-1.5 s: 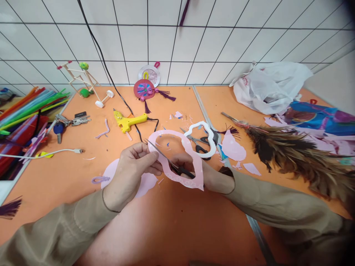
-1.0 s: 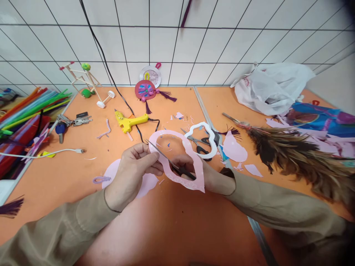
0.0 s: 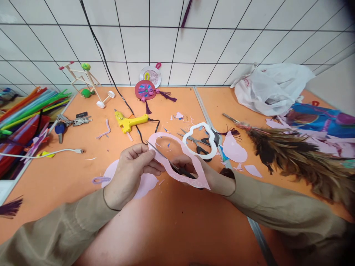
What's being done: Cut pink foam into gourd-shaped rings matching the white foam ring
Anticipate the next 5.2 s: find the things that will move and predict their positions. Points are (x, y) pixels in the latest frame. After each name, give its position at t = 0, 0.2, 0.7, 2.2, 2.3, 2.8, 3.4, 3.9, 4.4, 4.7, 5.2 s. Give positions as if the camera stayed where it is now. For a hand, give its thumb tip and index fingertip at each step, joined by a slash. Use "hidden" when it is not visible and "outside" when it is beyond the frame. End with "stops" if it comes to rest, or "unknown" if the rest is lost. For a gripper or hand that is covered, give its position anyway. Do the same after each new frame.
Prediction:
pink gourd-shaped foam ring: (177, 160) (178, 160) (177, 159) (180, 158) (181, 155) (180, 154) (179, 153) (177, 152) (177, 157) (177, 156) (178, 154)
left hand: (159, 150)/(156, 159) (159, 152)/(156, 161) (161, 153)/(158, 161) (162, 156)/(161, 164) (162, 156)/(161, 164) (162, 155)/(161, 164) (160, 158)/(162, 165) (161, 157)/(164, 164) (159, 155)/(159, 163) (160, 158)/(161, 166) (160, 157)/(161, 166)
right hand: (173, 178)/(175, 177) (173, 177)/(174, 177) (175, 174)/(170, 176) (174, 180)/(170, 175) (175, 181)/(172, 177) (175, 177)/(177, 178) (175, 173)/(175, 177) (178, 180)/(174, 176) (176, 178)/(180, 178) (177, 182)/(184, 178) (180, 183)/(176, 178)

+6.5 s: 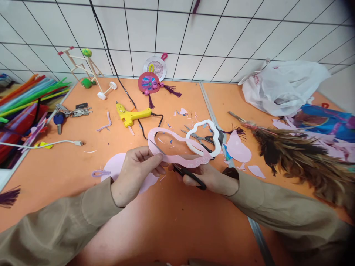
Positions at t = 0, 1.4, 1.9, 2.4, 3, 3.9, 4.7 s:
pink gourd-shaped foam ring: (179, 149) (179, 149) (178, 148) (178, 147) (176, 145) (180, 148) (146, 104)
black-handled scissors: (176, 168) (176, 168) (176, 167) (177, 167) (176, 167) (177, 169) (178, 184)
left hand: (164, 155)/(167, 162) (164, 156)/(166, 162) (164, 155)/(165, 162) (162, 151)/(161, 161) (161, 153)/(162, 161) (165, 156)/(164, 164) (126, 118)/(133, 119)
right hand: (178, 178)/(169, 169) (179, 180)/(169, 170) (178, 179)/(169, 169) (178, 178)/(170, 171) (179, 179)/(168, 164) (179, 178)/(168, 168) (185, 207)/(171, 189)

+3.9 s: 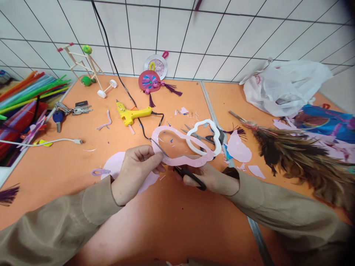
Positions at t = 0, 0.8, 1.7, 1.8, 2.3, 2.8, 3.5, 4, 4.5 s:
pink gourd-shaped foam ring: (181, 147) (147, 102) (189, 204) (183, 186) (182, 176) (176, 169) (173, 153) (160, 155) (153, 148)
black-handled scissors: (177, 168) (178, 183) (209, 148) (196, 142) (190, 142) (193, 137) (213, 133) (183, 169) (177, 170)
left hand: (166, 155)/(165, 163) (127, 116)/(134, 117) (165, 190)/(173, 196) (167, 176)/(168, 179) (176, 172)/(163, 169) (166, 160)/(155, 161) (159, 156)/(153, 159) (158, 163)/(146, 159) (149, 161)/(141, 157)
right hand: (179, 178)/(168, 168) (185, 207)/(171, 188) (202, 176)/(189, 141) (188, 170)/(183, 143) (185, 161)/(181, 143) (183, 151)/(183, 136) (202, 143)/(204, 126) (179, 183)/(172, 165) (174, 184)/(170, 171)

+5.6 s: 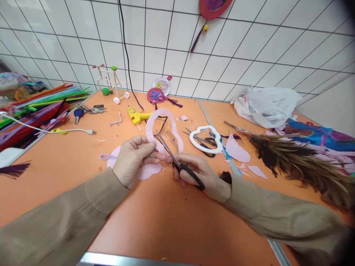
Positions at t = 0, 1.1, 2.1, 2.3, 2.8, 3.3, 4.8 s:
pink gourd-shaped foam ring: (164, 135) (162, 136) (163, 134) (163, 135) (162, 136) (162, 135) (177, 159)
black-handled scissors: (176, 163) (175, 164) (175, 163) (175, 163) (174, 163) (175, 162) (200, 123)
left hand: (163, 142)/(154, 147) (163, 142)/(153, 150) (161, 141)/(153, 150) (160, 142)/(153, 149) (157, 142)/(154, 150) (161, 140)/(152, 150) (171, 155)/(164, 158)
right hand: (180, 172)/(167, 166) (174, 175)/(169, 170) (175, 174)/(167, 168) (175, 174)/(167, 168) (175, 173)/(168, 168) (175, 170)/(168, 166) (189, 133)/(191, 123)

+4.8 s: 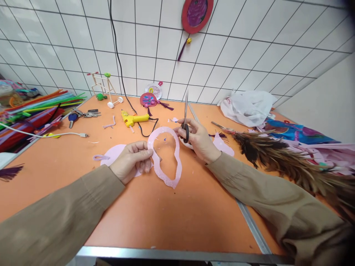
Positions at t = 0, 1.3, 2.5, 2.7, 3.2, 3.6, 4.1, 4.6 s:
pink gourd-shaped foam ring: (165, 156) (161, 140) (155, 144) (155, 147) (157, 150) (160, 141) (163, 140) (163, 141)
black-handled scissors: (185, 123) (186, 130) (170, 157) (168, 158) (167, 160) (170, 151) (171, 146) (171, 147)
left hand: (159, 151)/(153, 155) (152, 146)/(148, 147) (152, 141)/(146, 148) (154, 143)/(148, 150) (158, 145)/(150, 153) (159, 134)/(152, 141) (163, 131)/(157, 140) (163, 132)/(158, 141)
right hand: (176, 132)/(179, 124) (182, 141)/(176, 131) (168, 167)/(161, 167) (168, 164)/(159, 167) (167, 167)/(166, 174) (168, 157)/(167, 160) (171, 152)/(169, 160) (170, 152)/(169, 159)

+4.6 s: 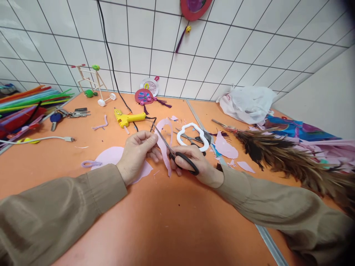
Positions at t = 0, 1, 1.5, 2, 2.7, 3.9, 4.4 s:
pink gourd-shaped foam ring: (164, 146) (162, 148) (161, 148) (162, 146) (163, 145) (165, 152) (157, 134)
black-handled scissors: (172, 152) (170, 153) (171, 151) (171, 151) (172, 153) (173, 152) (182, 143)
left hand: (163, 134)/(156, 145) (158, 135)/(155, 144) (161, 136)/(156, 145) (162, 137)/(157, 146) (158, 137)/(152, 141) (160, 138)/(154, 143) (143, 132)/(140, 133)
right hand: (173, 159)/(170, 166) (168, 162)/(169, 166) (169, 161)/(169, 163) (169, 160)/(172, 167) (171, 161)/(169, 161) (170, 162)/(173, 163) (177, 155)/(172, 148)

